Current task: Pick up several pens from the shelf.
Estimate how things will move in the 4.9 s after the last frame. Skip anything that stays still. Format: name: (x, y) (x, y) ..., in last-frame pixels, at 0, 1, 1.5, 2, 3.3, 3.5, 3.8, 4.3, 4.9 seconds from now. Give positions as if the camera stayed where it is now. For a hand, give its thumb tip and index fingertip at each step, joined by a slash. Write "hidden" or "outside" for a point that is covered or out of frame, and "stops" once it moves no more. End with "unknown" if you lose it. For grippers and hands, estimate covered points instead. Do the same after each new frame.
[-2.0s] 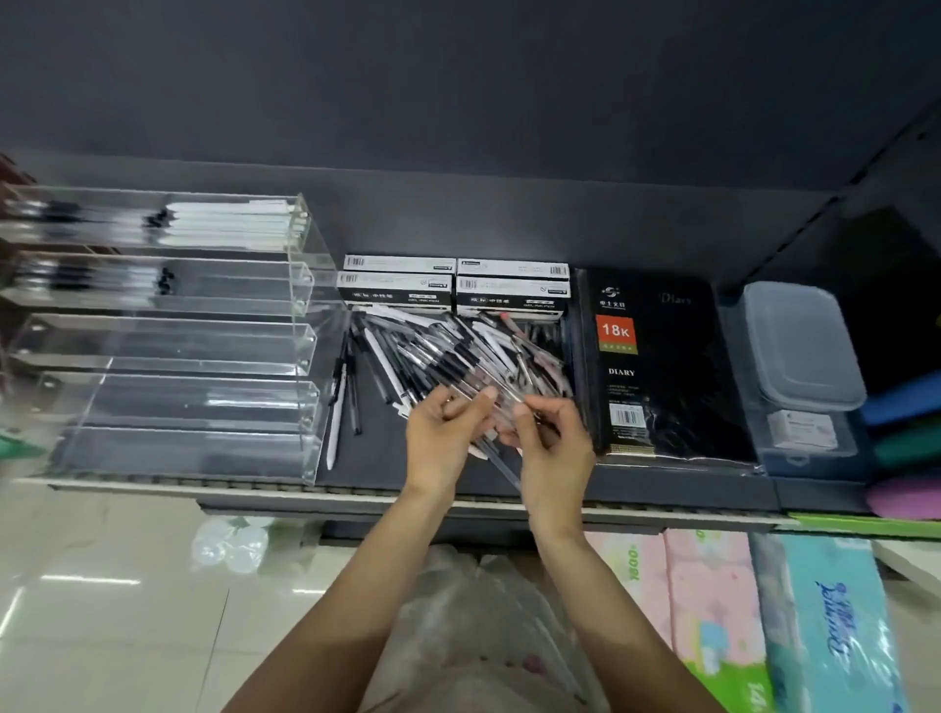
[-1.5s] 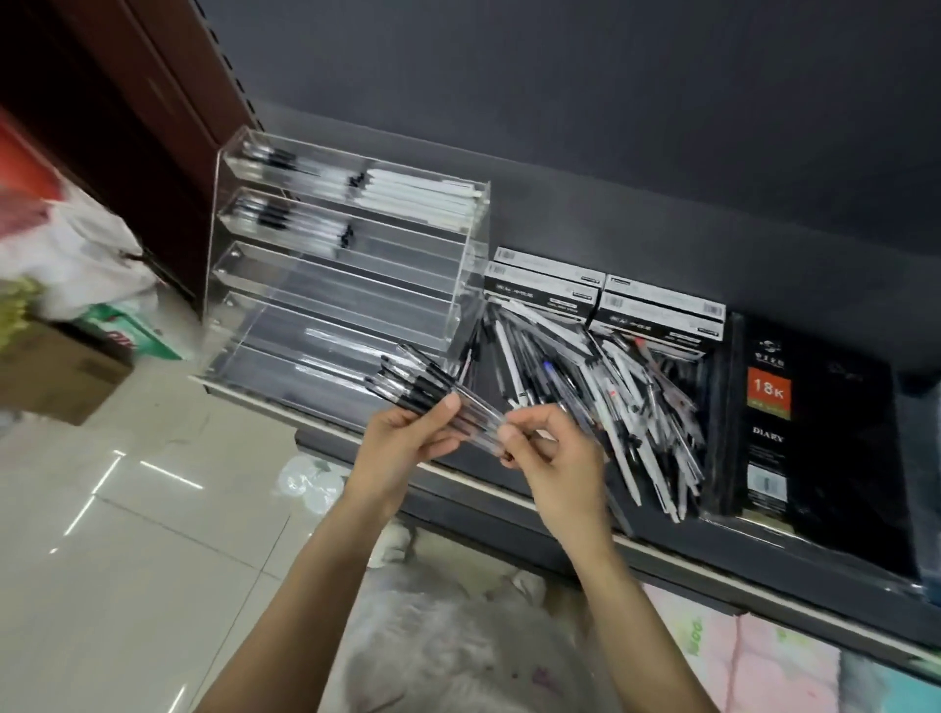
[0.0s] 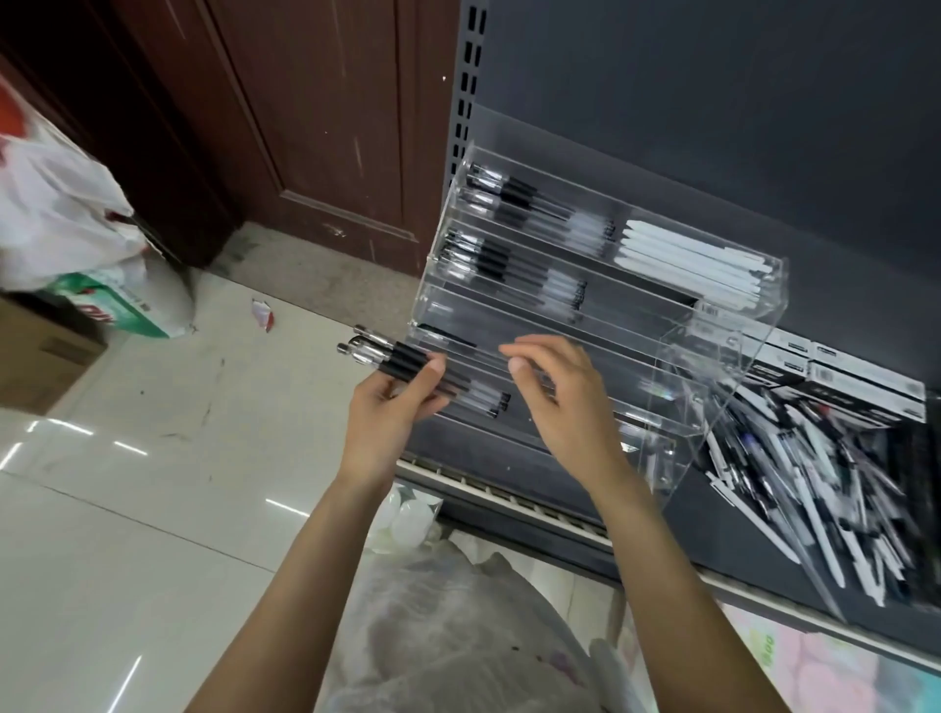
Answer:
bunch of black and clear pens: (423, 372) (431, 373) (424, 361) (456, 378) (501, 336) (496, 336) (489, 337) (480, 333) (480, 333)
left hand: (440, 358)/(447, 355) (451, 360)/(457, 354) (455, 355)/(459, 346) (474, 359)/(467, 352) (497, 354)/(479, 331) (491, 355)/(476, 335) (486, 358)/(472, 336) (608, 382)/(618, 376) (775, 510)/(800, 484)
right hand: (513, 360)/(498, 350) (539, 346)/(520, 337) (500, 370)/(485, 355) (555, 357)/(548, 346) (613, 365)/(607, 352) (588, 353)/(584, 347) (550, 361)/(545, 346) (646, 443)/(628, 414) (845, 602)/(851, 584)

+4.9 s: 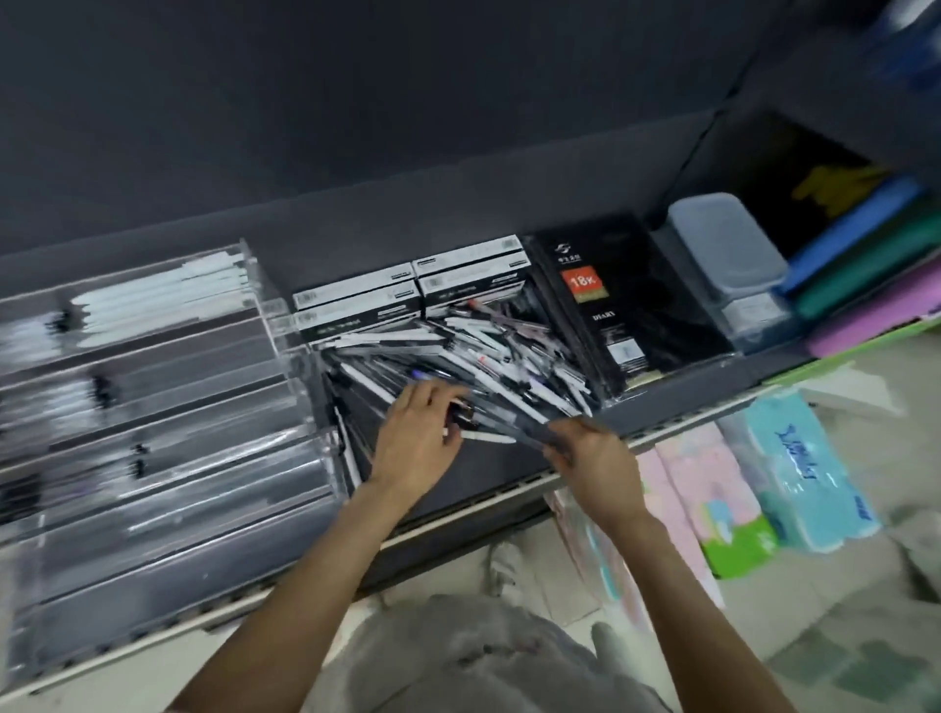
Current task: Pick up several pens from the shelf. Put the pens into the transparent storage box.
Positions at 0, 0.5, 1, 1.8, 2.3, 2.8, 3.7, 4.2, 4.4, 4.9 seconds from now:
bunch of white pens: hidden hidden hidden (546, 330) (501, 322) (472, 341) (492, 368) (455, 343) (455, 330) (455, 343)
left hand: (455, 421)/(462, 385) (469, 403)/(467, 368) (488, 409)/(504, 376) (474, 340)/(483, 323) (478, 325)/(495, 320) (470, 326)/(486, 338) (480, 372)/(494, 388) (460, 362)/(485, 350) (457, 344)/(479, 330) (462, 360)/(481, 349)
right hand: (549, 449)/(548, 430) (519, 424)/(520, 404) (541, 415)/(552, 387) (570, 348)/(565, 356) (536, 351)/(512, 355) (507, 375)/(487, 387) (530, 366)/(542, 384) (573, 298)/(554, 286) (512, 356)/(503, 347) (475, 380)/(484, 384)

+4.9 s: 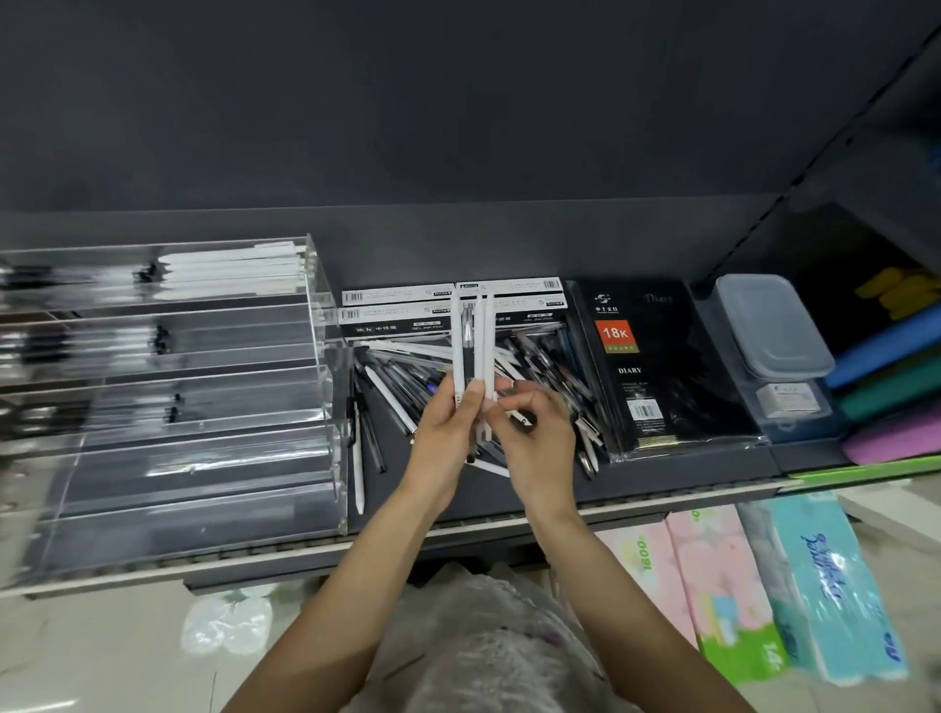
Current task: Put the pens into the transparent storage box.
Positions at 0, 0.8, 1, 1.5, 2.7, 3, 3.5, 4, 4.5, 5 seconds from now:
bunch of white pens: (473, 363) (485, 412) (471, 447) (250, 451) outside outside outside (79, 414) (93, 397) (115, 377)
left hand: (477, 381)/(497, 375) (494, 442)/(517, 427) (483, 444)/(504, 425) (258, 438)/(278, 411) outside outside outside/(5, 429) (88, 392)/(106, 375) (104, 374)/(122, 357) (118, 356)/(139, 332)
right hand: (484, 403)/(492, 408) (460, 365)/(466, 374) (429, 411)/(448, 420) (328, 470)/(338, 448) (132, 404)/(149, 406) (154, 407)/(168, 406) (25, 442)/(37, 435) (253, 309)/(248, 304) (266, 251)/(266, 253) (176, 289)/(187, 290)

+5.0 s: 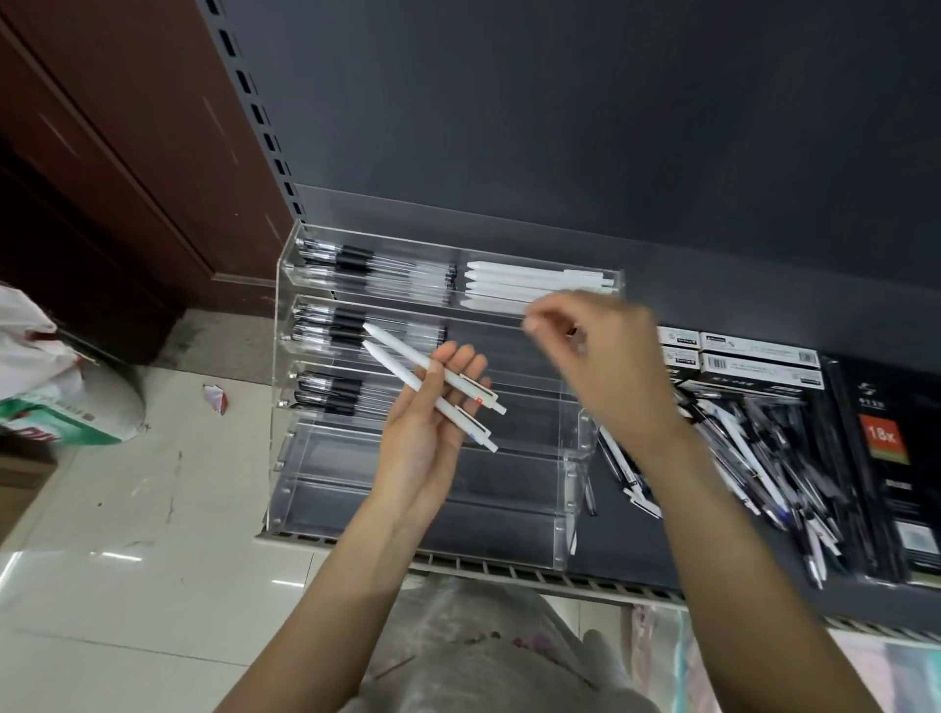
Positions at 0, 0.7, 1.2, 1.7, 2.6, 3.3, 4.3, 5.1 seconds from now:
bunch of white pens: (432, 384) (454, 397) (475, 377) (545, 276) hidden hidden hidden hidden
bunch of mixed black and white pens: hidden hidden hidden hidden hidden hidden (648, 468) (820, 502)
left hand: (438, 363)/(461, 344) (458, 364)/(490, 368) (485, 350)/(492, 358) (465, 259)/(471, 246) (670, 484)/(682, 472) (654, 481)/(610, 445) (637, 433)/(623, 437) (842, 528)/(852, 483)
right hand: (530, 318)/(530, 317) (586, 292)/(589, 283) (574, 321)/(574, 310) (622, 281)/(618, 272) (764, 509)/(746, 492) (737, 541)/(739, 496) (687, 494)/(684, 444) (844, 448)/(843, 458)

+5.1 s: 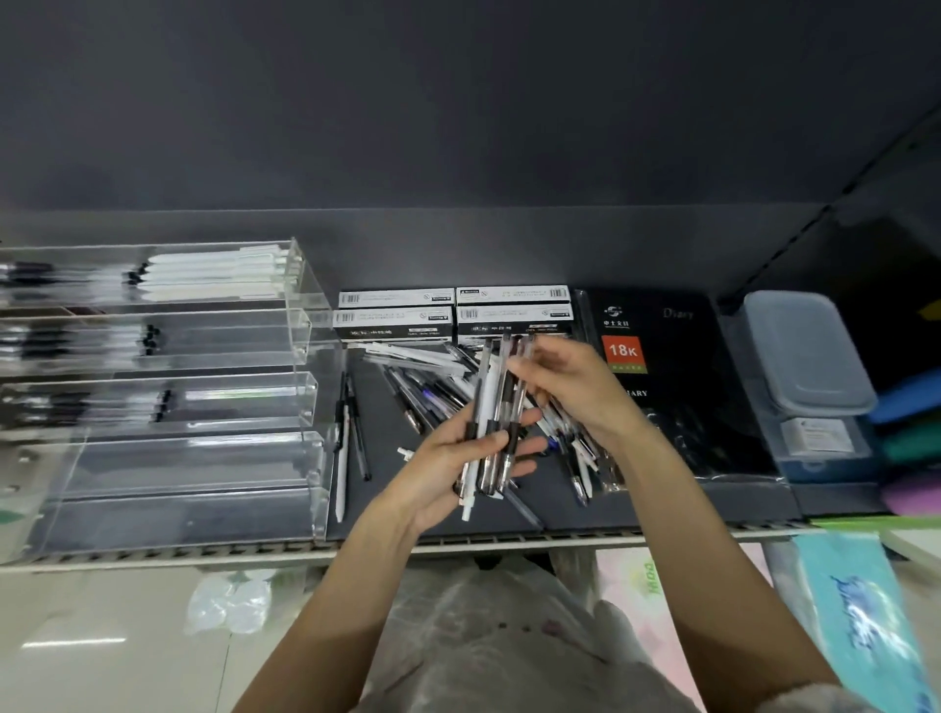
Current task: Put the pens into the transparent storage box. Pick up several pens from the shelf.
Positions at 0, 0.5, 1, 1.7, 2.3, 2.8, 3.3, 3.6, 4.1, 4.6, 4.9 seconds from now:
bunch of mixed black and white pens: (494, 419) (496, 436) (488, 436) (460, 403) (491, 438) (490, 456) (465, 412) (482, 394) (480, 396) (423, 435) (306, 475)
left hand: (512, 438)/(523, 396) (512, 453)/(523, 405) (504, 454)/(515, 409) (483, 399)/(486, 370) (509, 446)/(514, 407) (508, 477)/(517, 434) (482, 417)/(492, 392) (496, 395)/(497, 364) (504, 412)/(500, 384) (462, 439)/(468, 432) (327, 460)/(338, 436)
right hand: (508, 365)/(512, 374) (515, 370)/(506, 341) (542, 349)/(531, 325) (534, 403)/(534, 377) (490, 355)/(482, 320) (489, 387)/(482, 375) (575, 343)/(585, 332) (545, 407)/(553, 399) (537, 423)/(538, 416) (483, 450)/(486, 443) (377, 465)/(374, 455)

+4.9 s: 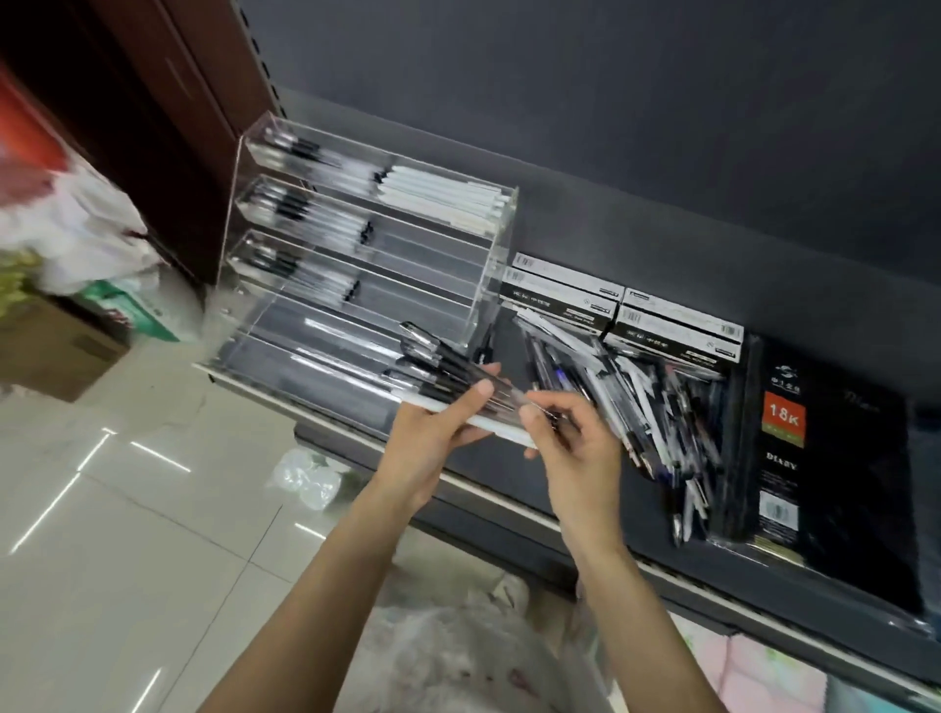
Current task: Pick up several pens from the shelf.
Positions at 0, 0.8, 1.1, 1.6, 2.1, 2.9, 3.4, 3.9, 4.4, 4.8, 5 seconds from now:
bunch of mixed black and white pens: (463, 391) (246, 314) (217, 303) (206, 308) (225, 305) (210, 307) (223, 302) (218, 308) (225, 307) (219, 294) (228, 283)
left hand: (488, 385)/(496, 371) (262, 299)/(279, 299) (231, 286)/(243, 283) (215, 291)/(230, 285) (233, 287)/(253, 278) (222, 286)/(238, 279) (239, 281)/(252, 273) (234, 288)/(245, 275) (240, 287)/(254, 279) (238, 275)/(250, 268) (246, 261)/(260, 260)
right hand: (525, 409)/(525, 400) (336, 308)/(330, 299) (371, 282)/(366, 266) (321, 278)/(323, 281) (255, 300)/(254, 290) (309, 275)/(307, 274) (283, 279)/(282, 273) (328, 274)/(318, 263) (335, 283)/(314, 265) (249, 278)/(249, 280) (257, 281)/(252, 275)

